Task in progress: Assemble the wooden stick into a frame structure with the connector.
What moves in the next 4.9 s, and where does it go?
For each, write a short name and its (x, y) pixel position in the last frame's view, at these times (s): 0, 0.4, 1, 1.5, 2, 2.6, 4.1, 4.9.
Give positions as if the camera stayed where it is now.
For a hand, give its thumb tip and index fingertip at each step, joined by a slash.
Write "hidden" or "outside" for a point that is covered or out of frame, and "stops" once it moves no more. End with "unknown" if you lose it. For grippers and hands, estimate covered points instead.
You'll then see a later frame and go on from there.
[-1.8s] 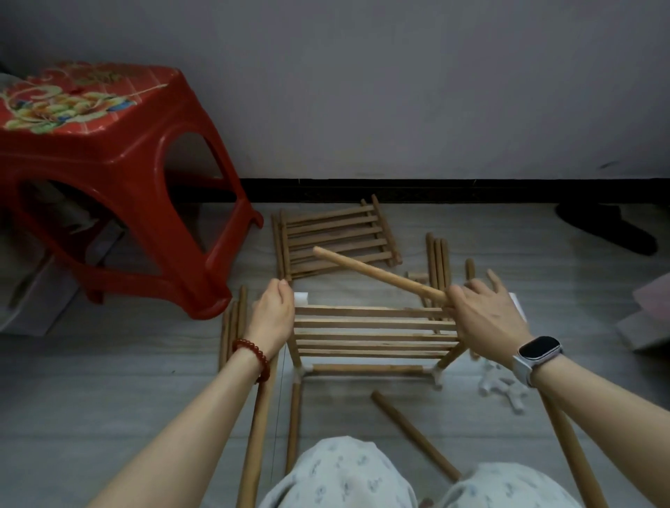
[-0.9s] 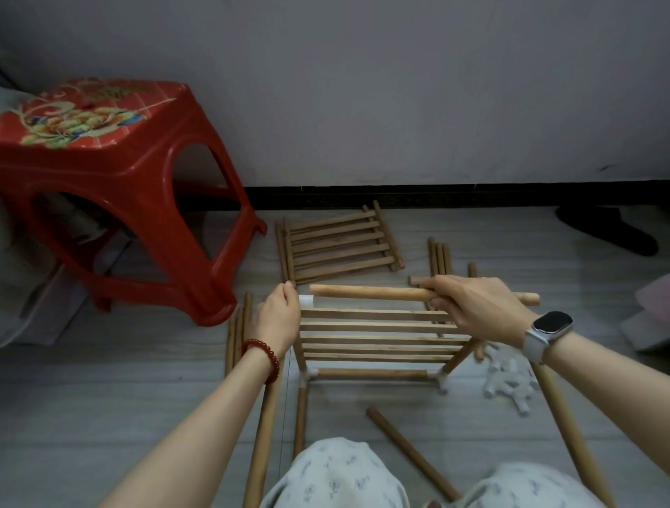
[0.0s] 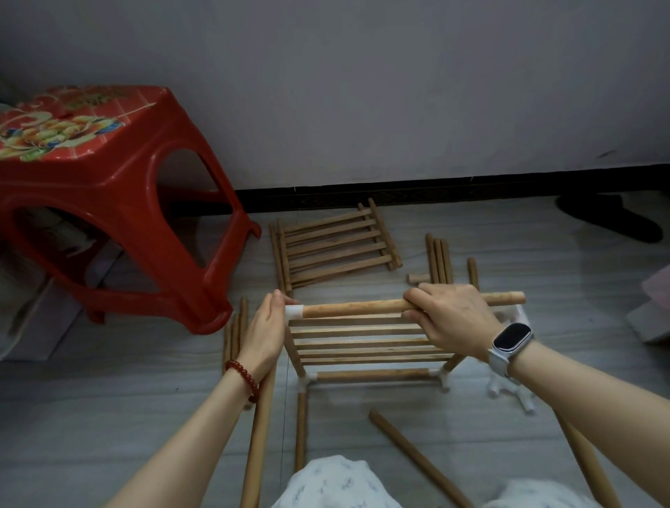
slatted wooden rack frame: (368, 341) (368, 334) (369, 333) (386, 337) (364, 330) (361, 329) (363, 335) (371, 315)
light wooden stick: (410, 305) (389, 299) (403, 304) (388, 306) (390, 306) (389, 307) (392, 305) (313, 276)
round wooden stick: (578, 445) (578, 445) (578, 445) (578, 445) (578, 445) (578, 445) (578, 445) (536, 375)
left hand: (275, 287)/(295, 305) (273, 283)/(281, 301) (289, 285)/(295, 302) (378, 299)/(370, 297) (460, 319)/(439, 310) (458, 319)/(431, 318) (464, 295)/(443, 294) (431, 223)/(403, 253)
right hand: (404, 309)/(412, 309) (380, 296)/(386, 305) (409, 304)/(416, 301) (461, 271)/(443, 261) (467, 272)/(486, 279) (479, 296)/(488, 300) (505, 281)/(499, 283) (438, 256)/(438, 206)

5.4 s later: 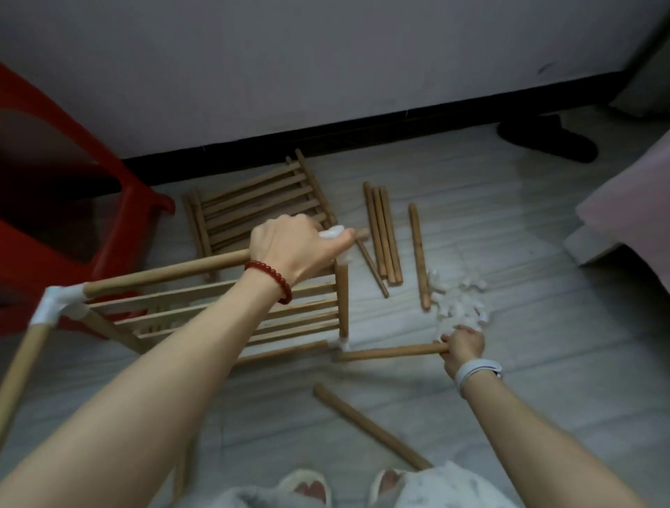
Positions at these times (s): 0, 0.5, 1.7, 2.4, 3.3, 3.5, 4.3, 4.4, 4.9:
slatted wooden rack frame: (262, 319) (279, 316) (234, 308) (236, 347) (247, 354) (256, 354) (263, 300) (270, 288) (279, 286)
light wooden stick: (204, 265) (223, 264) hidden hidden hidden hidden hidden hidden hidden
round wooden stick: (403, 351) (382, 372) (413, 335) stops
left hand: (355, 223)/(316, 241) (361, 231)/(322, 251) (105, 247)/(120, 275) (98, 292)/(106, 331) (129, 295)/(150, 327) (136, 297)/(153, 329) (188, 280)/(147, 260) (184, 277)/(179, 268) (192, 290)/(189, 281)
right hand: (452, 337)/(451, 325) (420, 362)/(420, 351) (248, 256)/(253, 243) (158, 323)/(185, 297) (161, 337)/(187, 318) (170, 338)/(188, 317) (239, 255)/(205, 214) (260, 259)/(231, 220) (355, 339)/(352, 317)

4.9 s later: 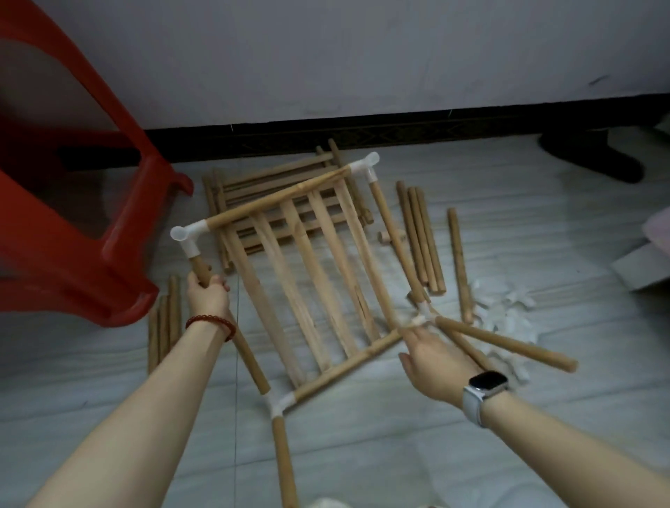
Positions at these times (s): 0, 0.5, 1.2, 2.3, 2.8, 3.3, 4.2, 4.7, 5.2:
slatted wooden rack frame: (312, 281) (312, 317) (333, 342) (371, 345) (366, 344) (320, 354) (319, 320) (325, 317) (325, 317)
round wooden stick: (476, 451) (476, 451) (521, 428) (609, 407) (445, 434) (455, 408) (481, 389) (479, 395) (481, 388)
left hand: (214, 276)/(211, 265) (237, 364)/(230, 356) (312, 400)/(301, 401) (385, 452)/(357, 431) (318, 426)/(316, 401) (326, 490)/(309, 467) (373, 426)/(370, 380) (377, 423)/(375, 379) (374, 379)/(378, 345)
right hand: (401, 350)/(396, 324) (367, 461)/(364, 452) (492, 432)/(488, 406) (577, 365)/(567, 367) (417, 408)/(416, 413) (426, 387)/(426, 390) (451, 384)/(450, 374) (447, 396)/(446, 371) (477, 360)/(482, 348)

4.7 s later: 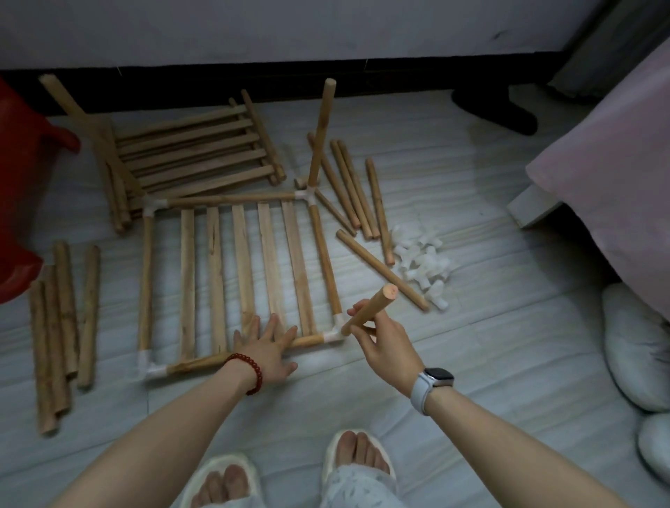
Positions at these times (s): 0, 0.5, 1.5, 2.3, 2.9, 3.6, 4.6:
round wooden stick: (382, 269) (380, 276) (39, 299) (53, 372) (59, 367) (81, 392) (81, 392)
left hand: (297, 362)/(297, 324) (295, 324)/(299, 293) (103, 317)/(103, 315) (121, 367)/(118, 360) (125, 366)/(124, 357) (273, 310)/(270, 294) (319, 348)/(316, 315)
right hand: (352, 323)/(353, 302) (393, 296)/(398, 286) (174, 198)/(171, 204) (257, 377)/(217, 349) (257, 382)/(218, 352) (370, 217)/(357, 214) (396, 302)/(407, 286)

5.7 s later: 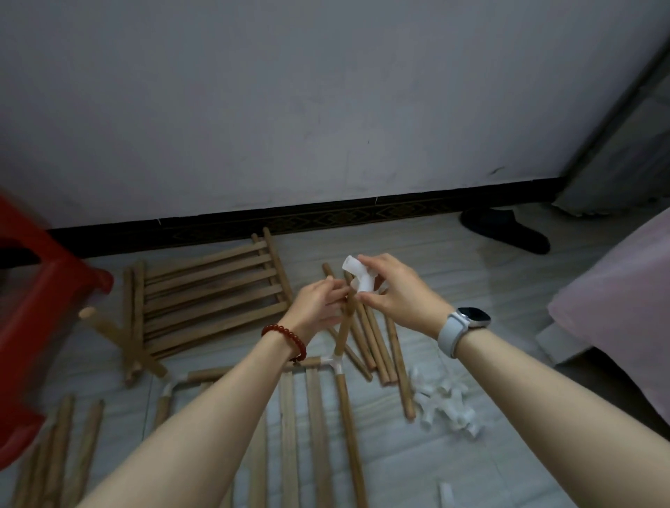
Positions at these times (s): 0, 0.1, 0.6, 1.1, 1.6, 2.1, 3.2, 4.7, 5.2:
white plastic connector: (359, 273) (354, 279) (359, 279) (371, 288) (332, 283) stops
white plastic connector: (446, 494) (446, 494) (446, 494) (446, 494) outside outside outside outside outside
left hand: (334, 277)/(349, 281) (331, 275)/(346, 284) (348, 264)/(351, 265) (363, 270)/(358, 273) (347, 454)/(349, 426) outside outside outside/(473, 473) outside/(468, 495)
right hand: (354, 287)/(355, 248) (349, 292)/(346, 252) (348, 296)/(354, 263) (365, 302)/(362, 269) (443, 499)/(433, 460) (424, 499)/(426, 471) outside/(502, 447) (501, 507)/(486, 501) outside/(486, 454)

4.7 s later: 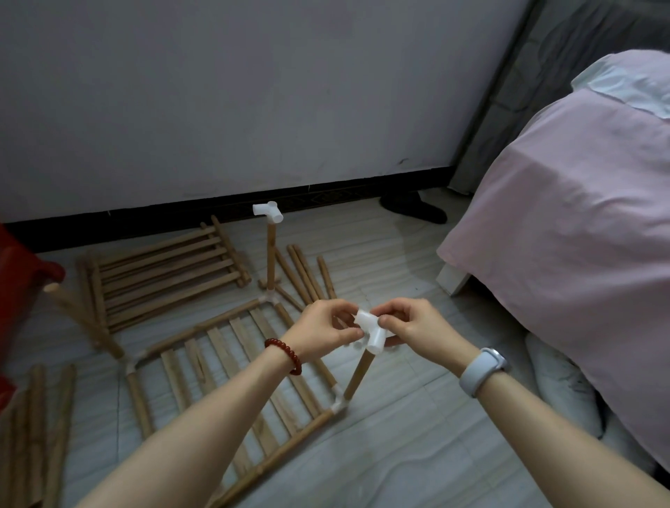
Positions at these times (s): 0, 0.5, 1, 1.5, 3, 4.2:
white plastic connector: (372, 330) (375, 332) (376, 335) (376, 335) (359, 360) (359, 360)
white plastic connector: hidden hidden hidden hidden (377, 330) (92, 438)
left hand: (364, 330)/(365, 312) (373, 330)/(363, 324) (356, 362)/(362, 330) (373, 343)/(371, 357) (292, 372)/(285, 348) (59, 490)/(60, 456)
right hand: (377, 319)/(369, 316) (373, 332)/(371, 299) (394, 347)/(369, 312) (377, 335)/(372, 314) (375, 339)/(379, 318) (76, 442)/(65, 401)

